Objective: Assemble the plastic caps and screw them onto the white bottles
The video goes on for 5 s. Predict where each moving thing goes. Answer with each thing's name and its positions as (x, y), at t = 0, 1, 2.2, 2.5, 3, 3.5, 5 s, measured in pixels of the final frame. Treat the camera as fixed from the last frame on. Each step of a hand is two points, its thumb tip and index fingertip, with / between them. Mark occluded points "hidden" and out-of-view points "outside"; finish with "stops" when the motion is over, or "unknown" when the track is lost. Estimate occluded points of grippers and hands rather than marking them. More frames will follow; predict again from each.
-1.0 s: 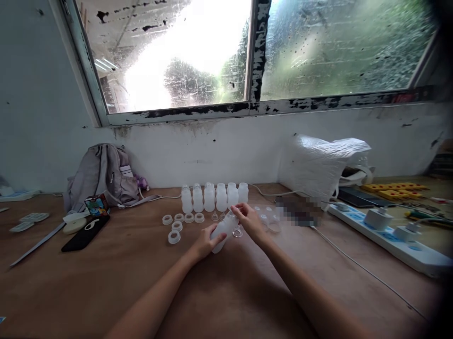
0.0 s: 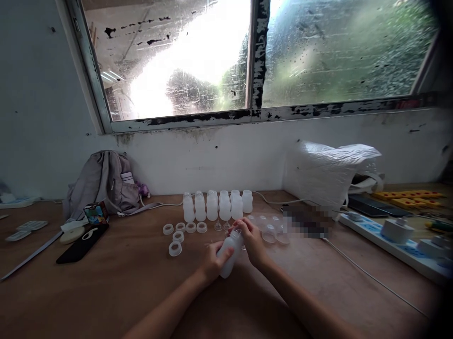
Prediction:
white plastic baby bottle: (229, 256) (219, 231) (178, 209) stops
clear dome cap: (237, 236) (229, 218) (176, 196) stops
white screw ring collar: (191, 227) (191, 227) (191, 227) (191, 229) (192, 231) (192, 235) (208, 243)
clear silicone nipple: (243, 245) (243, 245) (243, 245) (238, 237) (240, 241) (215, 249) (214, 247)
left hand: (233, 247)/(235, 255) (222, 235)/(220, 227) (179, 209)/(170, 199) (196, 227)/(194, 220) (192, 236)/(194, 228) (201, 239)/(200, 236) (210, 241)/(212, 244)
right hand: (238, 221)/(237, 227) (240, 218)/(235, 218) (221, 239)/(218, 240) (233, 231)/(231, 228) (241, 243)/(242, 238) (217, 252)/(215, 247) (222, 256)/(211, 246)

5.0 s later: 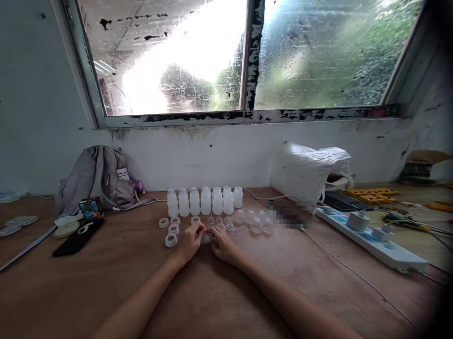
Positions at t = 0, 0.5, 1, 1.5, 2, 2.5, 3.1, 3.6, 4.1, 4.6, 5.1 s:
left hand: (205, 229)/(206, 232) (209, 233)/(209, 228) (206, 237)/(209, 227) (203, 236)/(208, 227) (204, 237)/(210, 229) (202, 239)/(210, 226) (204, 238)/(211, 224) (204, 234)/(210, 225) (205, 236)/(208, 231) (206, 232)/(208, 232) (206, 231)/(207, 232)
right hand: (215, 242)/(206, 234) (211, 231)/(213, 231) (213, 235)/(211, 230) (209, 237)/(207, 230) (210, 238)/(208, 233) (208, 235)/(206, 232) (212, 234)/(208, 230) (213, 235)/(208, 229) (212, 236)/(209, 234) (211, 232)/(210, 236) (210, 232)/(209, 235)

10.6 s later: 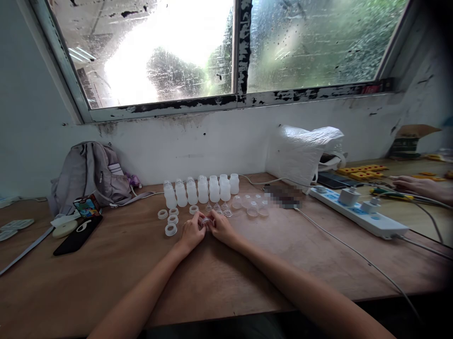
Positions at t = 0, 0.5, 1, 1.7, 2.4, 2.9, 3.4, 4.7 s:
white screw ring collar: (206, 221) (204, 221) (201, 220) (205, 222) (196, 222) (193, 219) (190, 212) (202, 216)
clear silicone nipple: (207, 222) (205, 222) (203, 221) (206, 221) (198, 221) (193, 217) (189, 208) (201, 211)
white plastic baby bottle: (214, 192) (214, 192) (214, 192) (214, 192) (214, 192) (210, 193) (199, 228) (205, 232)
left hand: (205, 225)/(206, 219) (202, 222)/(205, 217) (207, 218)/(206, 219) (209, 223)/(211, 220) (199, 225)/(200, 218) (194, 220)/(194, 213) (188, 214)/(191, 206) (214, 224)/(207, 209)
right hand: (209, 222)/(207, 222) (208, 216)/(207, 213) (205, 217)/(208, 223) (210, 213)/(214, 222) (217, 190)/(218, 183) (209, 191)/(211, 190) (198, 224)/(198, 209) (205, 214)/(199, 210)

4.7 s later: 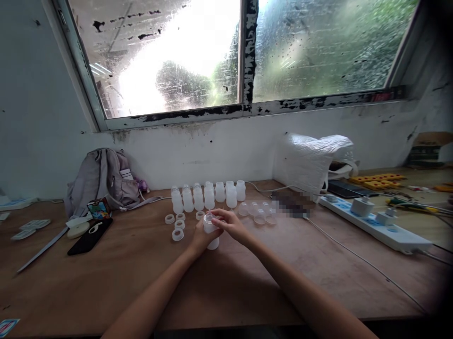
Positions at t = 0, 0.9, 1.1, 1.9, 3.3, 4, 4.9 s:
white screw ring collar: (210, 221) (216, 222) (216, 222) (211, 218) (211, 223) (222, 231) (211, 217)
clear silicone nipple: (209, 217) (217, 218) (218, 218) (212, 213) (215, 221) (224, 224) (213, 211)
white plastic baby bottle: (212, 237) (213, 232) (213, 234) (206, 226) (204, 227) (215, 257) (207, 229)
left hand: (221, 229)/(215, 215) (219, 236)/(216, 223) (223, 240)/(221, 227) (215, 232)/(212, 220) (206, 233)/(205, 223) (222, 260)/(229, 256) (217, 231)/(208, 222)
right hand: (213, 219)/(207, 215) (213, 223)/(214, 216) (213, 225)/(214, 216) (219, 221)/(217, 215) (213, 226)/(211, 217) (213, 233)/(210, 232) (240, 207)/(237, 200)

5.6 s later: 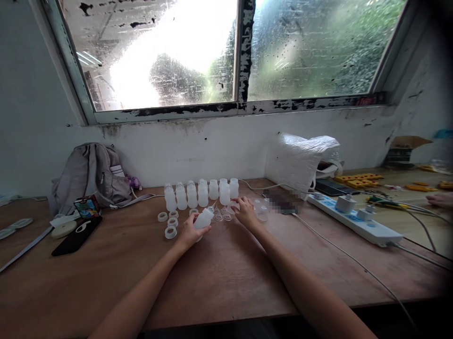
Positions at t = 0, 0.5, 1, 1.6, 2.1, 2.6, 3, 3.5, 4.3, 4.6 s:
white screw ring collar: (208, 215) (212, 214) (216, 217) (216, 228) (214, 224) (214, 202) (215, 182) (214, 186) (211, 186) (210, 185)
clear silicone nipple: (212, 209) (215, 210) (220, 215) (221, 226) (218, 222) (218, 199) hidden hidden hidden hidden
white plastic baby bottle: (202, 222) (204, 220) (207, 224) (207, 232) (205, 229) (206, 207) (212, 191) (211, 196) stops
clear dome cap: (234, 205) (219, 210) (220, 215) (221, 226) (218, 222) (218, 199) (217, 178) (216, 180) (211, 181) (209, 180)
left hand: (210, 227)/(202, 216) (209, 227)/(203, 216) (211, 232)/(207, 219) (211, 240)/(210, 227) (209, 237)/(208, 220) (198, 222)/(196, 205) (190, 220)/(189, 211) (193, 223)/(192, 216) (186, 221)/(186, 214) (184, 222)/(184, 215)
right hand: (233, 205)/(232, 200) (220, 206)/(220, 206) (220, 207)/(226, 216) (222, 215)/(226, 227) (219, 211)/(220, 223) (216, 197)/(218, 197) (213, 179)/(219, 176) (212, 180)/(217, 179) (207, 182)/(213, 180) (207, 177)/(212, 175)

